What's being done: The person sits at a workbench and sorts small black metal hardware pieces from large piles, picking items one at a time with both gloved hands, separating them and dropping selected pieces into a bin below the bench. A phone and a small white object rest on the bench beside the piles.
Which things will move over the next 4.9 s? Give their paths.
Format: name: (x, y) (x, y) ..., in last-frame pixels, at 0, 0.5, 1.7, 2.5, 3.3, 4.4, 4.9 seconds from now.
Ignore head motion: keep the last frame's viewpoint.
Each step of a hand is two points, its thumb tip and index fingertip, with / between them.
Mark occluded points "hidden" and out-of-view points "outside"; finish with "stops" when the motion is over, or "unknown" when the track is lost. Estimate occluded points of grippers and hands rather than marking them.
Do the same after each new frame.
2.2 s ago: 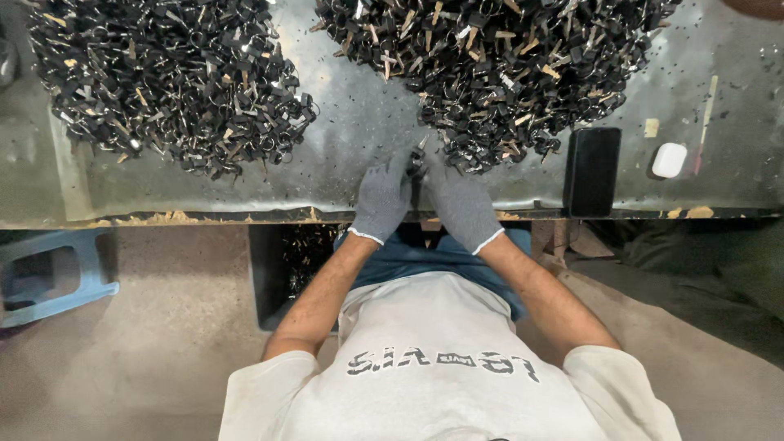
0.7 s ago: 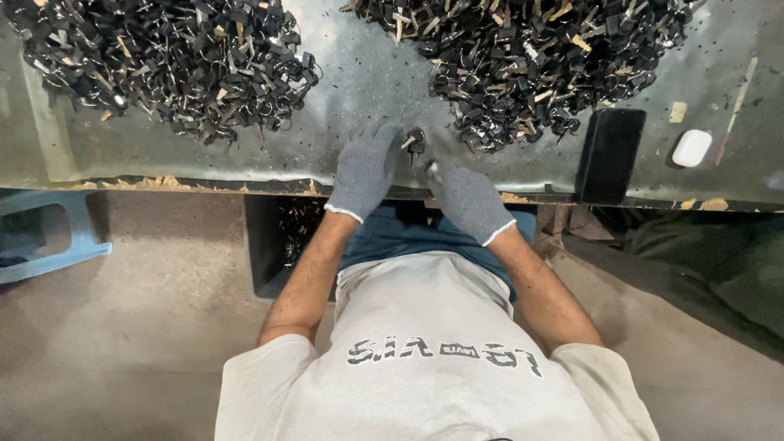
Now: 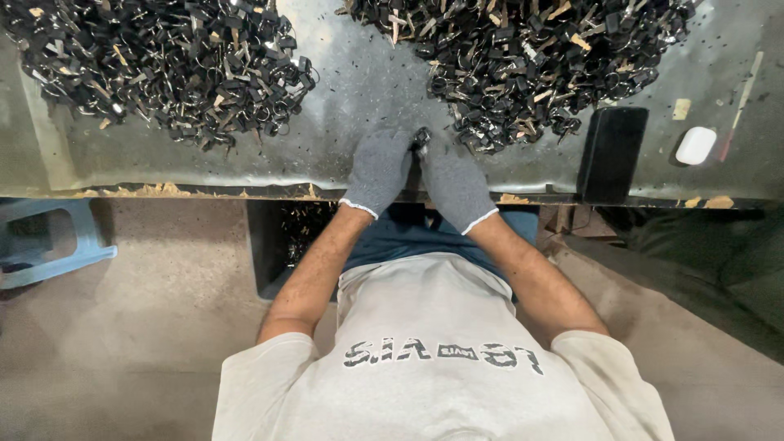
black-headed keys on a ring: hidden hidden hidden hidden (416, 127) (423, 194) (433, 166)
left hand: (411, 151)/(414, 139) (413, 153)/(415, 138) (417, 161)/(408, 159) (425, 83)/(426, 66) (403, 144)/(409, 118) (412, 191)/(418, 173) (419, 177)/(419, 161)
right hand: (421, 161)/(433, 134) (431, 167)/(438, 129) (428, 171)/(440, 164) (437, 172)/(446, 137) (447, 148)/(461, 124) (430, 198)/(426, 175) (437, 175)/(446, 153)

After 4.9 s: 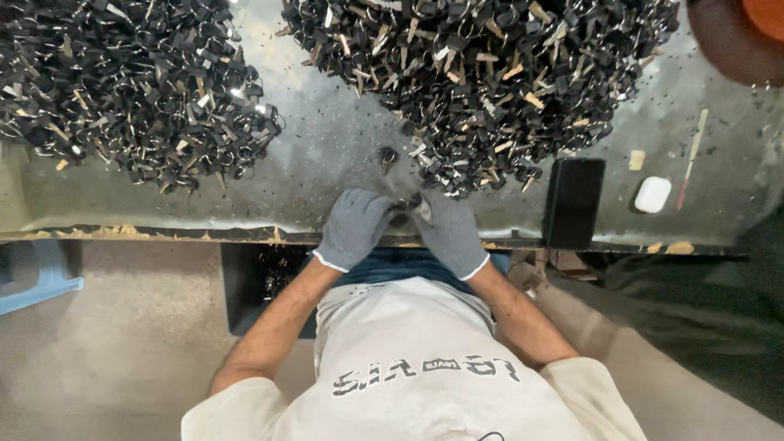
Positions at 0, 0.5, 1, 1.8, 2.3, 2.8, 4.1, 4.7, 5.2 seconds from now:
black-headed keys on a ring: (407, 205) (407, 181) (404, 179) (399, 185) (401, 184) (399, 193) (398, 182) (396, 181) (405, 177)
left hand: (392, 216)/(391, 201) (398, 190)/(389, 176) (393, 190)/(394, 182) (386, 204)/(387, 171) (389, 205)/(387, 199) (392, 218)/(380, 219) (393, 207)/(395, 194) (391, 204)/(392, 195) (386, 201)/(392, 179)

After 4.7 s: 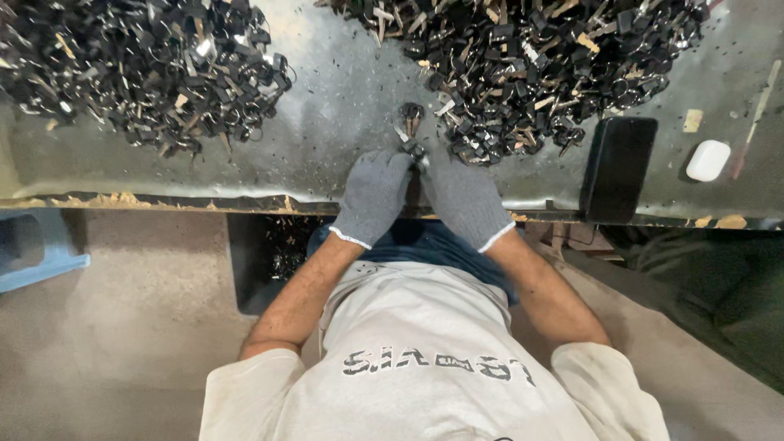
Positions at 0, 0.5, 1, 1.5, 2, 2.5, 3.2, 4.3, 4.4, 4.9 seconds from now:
black-headed keys on a ring: (413, 149) (423, 145) (419, 149) (424, 163) (306, 92) hidden hidden hidden hidden hidden
black-headed keys on a ring: (410, 115) (410, 115) (410, 115) (410, 115) (410, 115) (422, 183) (428, 161) (430, 156) (428, 154) (414, 153)
left hand: (407, 175)/(408, 165) (402, 171)/(408, 146) (406, 173)/(404, 148) (409, 184)/(403, 186) (359, 130)/(337, 118) (418, 189)/(417, 170) (408, 176)/(418, 137) (405, 183)/(407, 171) (406, 179)/(409, 165) (408, 172)/(410, 160)
right hand: (423, 182)/(432, 154) (430, 184)/(432, 159) (429, 171)/(443, 134) (428, 187)/(439, 180) (430, 180)/(446, 159) (429, 197)/(433, 168) (443, 171)/(456, 153) (432, 182)/(439, 179) (430, 178)/(434, 172) (425, 183)/(433, 148)

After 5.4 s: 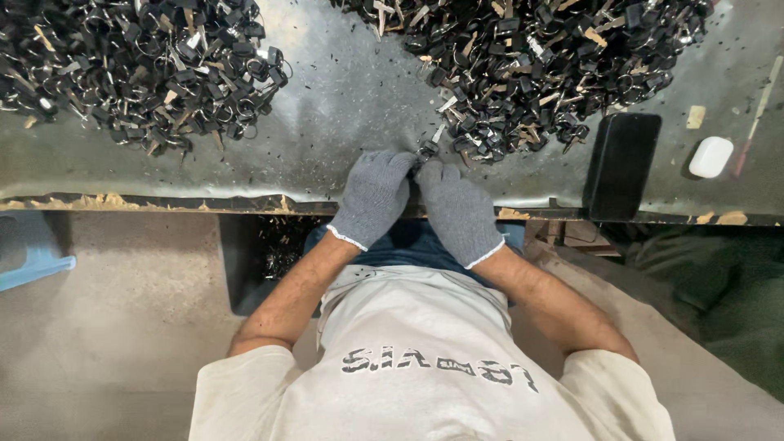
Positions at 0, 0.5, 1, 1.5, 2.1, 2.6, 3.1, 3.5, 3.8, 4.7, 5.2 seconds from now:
black-headed keys on a ring: (426, 151) (425, 146) (426, 163) (418, 153) (419, 160) (418, 161) (410, 161) hidden hidden hidden hidden
left hand: (400, 179)/(411, 159) (403, 175)/(406, 159) (406, 197)/(404, 193) (423, 171)/(407, 157) (402, 180)/(397, 170) (403, 178)/(401, 173) (396, 184)/(391, 178) (341, 125)/(331, 125) (450, 145)/(462, 111) (403, 167)/(409, 145) (404, 172)/(410, 158)
right hand: (427, 180)/(435, 175) (420, 178)/(425, 169) (427, 189)/(435, 186) (442, 176)/(454, 169) (417, 191)/(434, 154) (431, 175)/(443, 170) (424, 203)/(436, 185) (418, 195)/(428, 176) (422, 204)/(432, 183) (436, 166)/(446, 161) (430, 170)/(441, 157)

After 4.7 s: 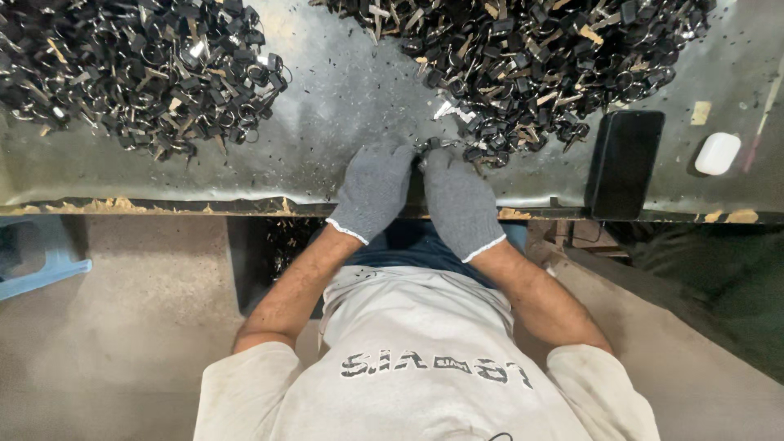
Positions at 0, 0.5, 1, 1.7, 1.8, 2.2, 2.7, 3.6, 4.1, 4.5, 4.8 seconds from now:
black-headed keys on a ring: (429, 147) (426, 149) (425, 150) (440, 152) (433, 152) (431, 153) (433, 146) (423, 140) (433, 161) (436, 164) (329, 120)
left hand: (405, 169)/(411, 147) (407, 174)/(412, 160) (409, 178)/(402, 179) (426, 164)/(423, 147) (418, 168)/(413, 144) (410, 172)/(412, 159) (410, 172)/(414, 158) (411, 171)/(400, 126) (414, 190)/(414, 187) (423, 182)/(416, 182) (363, 134)/(354, 133)
right hand: (438, 168)/(448, 163) (432, 172)/(443, 159) (438, 185)/(446, 175) (443, 178)/(461, 168) (440, 188)/(461, 158) (441, 174)/(449, 162) (438, 174)/(448, 161) (435, 161)/(453, 144) (441, 189)/(450, 179) (447, 182)/(464, 172) (440, 181)/(455, 150)

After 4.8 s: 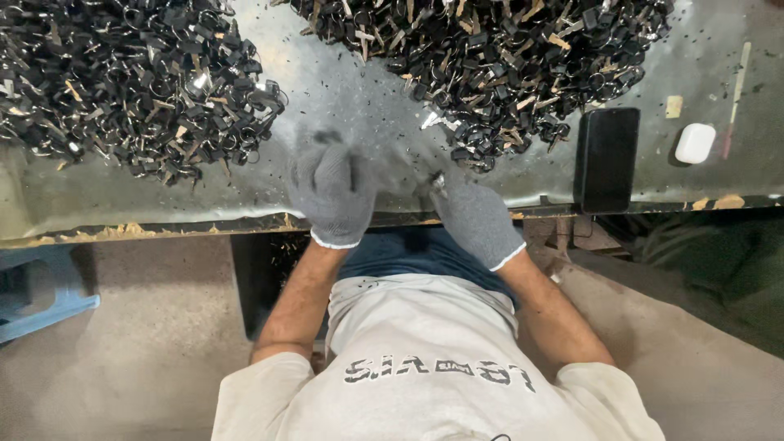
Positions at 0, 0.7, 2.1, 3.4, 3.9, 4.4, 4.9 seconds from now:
left hand: (358, 149)/(349, 149) (408, 182)/(404, 150) (408, 182)/(411, 171) (408, 182)/(409, 165) (410, 181)/(408, 154) (405, 182)/(412, 154) (410, 190)/(403, 186)
right hand: (436, 191)/(448, 161) (431, 204)/(444, 173) (440, 185)/(445, 170) (431, 185)/(438, 163) (426, 186)/(432, 158) (420, 192)/(427, 172) (436, 196)/(445, 182)

